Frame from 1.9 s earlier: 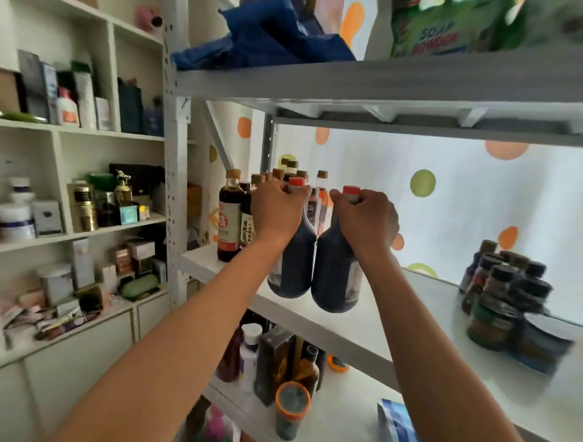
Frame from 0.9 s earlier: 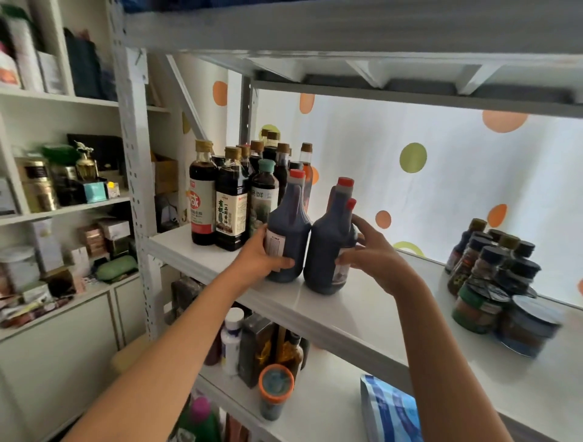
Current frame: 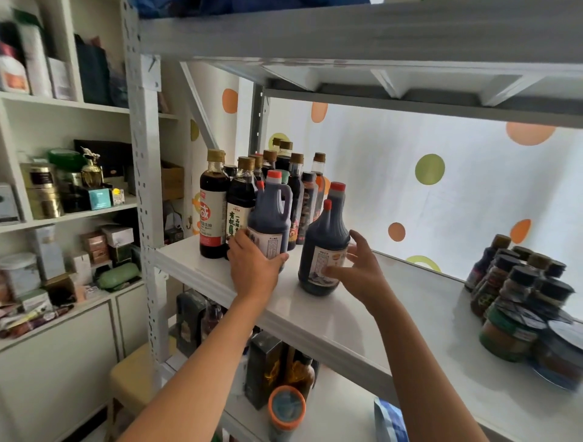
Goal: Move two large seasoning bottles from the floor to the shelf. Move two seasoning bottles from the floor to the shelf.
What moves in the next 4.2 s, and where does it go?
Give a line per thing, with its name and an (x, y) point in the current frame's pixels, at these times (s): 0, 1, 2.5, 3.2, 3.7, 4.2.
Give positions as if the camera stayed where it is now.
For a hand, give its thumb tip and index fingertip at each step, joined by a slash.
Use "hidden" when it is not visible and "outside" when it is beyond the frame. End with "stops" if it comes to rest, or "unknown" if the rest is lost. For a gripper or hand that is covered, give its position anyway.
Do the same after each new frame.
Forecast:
large dark vinegar jug with red cap: (324, 244) (341, 210) (336, 203) stops
left hand: (287, 253)/(242, 230) (320, 276)/(320, 280) (206, 386)/(204, 352) outside outside outside
right hand: (322, 271)/(345, 233) (320, 225)/(346, 226) (263, 343)/(278, 312) outside outside outside

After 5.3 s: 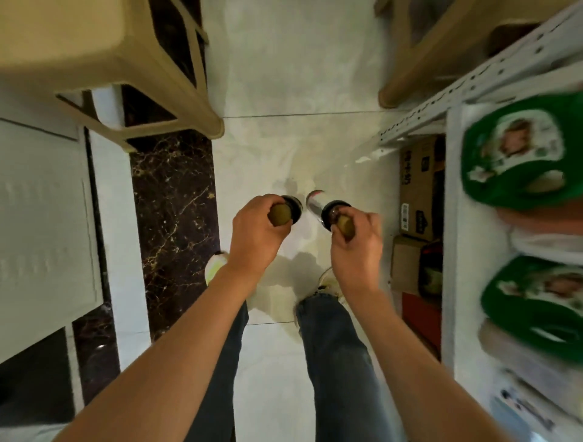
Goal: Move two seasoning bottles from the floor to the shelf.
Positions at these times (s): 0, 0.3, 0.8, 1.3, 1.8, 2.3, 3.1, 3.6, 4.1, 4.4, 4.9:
dark seasoning bottle with green label: (288, 210) (329, 211) hidden hidden hidden hidden hidden hidden hidden hidden hidden
soy sauce bottle with white and red label: (328, 210) (425, 218) hidden hidden hidden hidden hidden hidden hidden hidden hidden
left hand: (292, 221)/(285, 202) (349, 218)/(334, 168) unknown
right hand: (337, 230)/(343, 213) (409, 229)/(452, 190) unknown

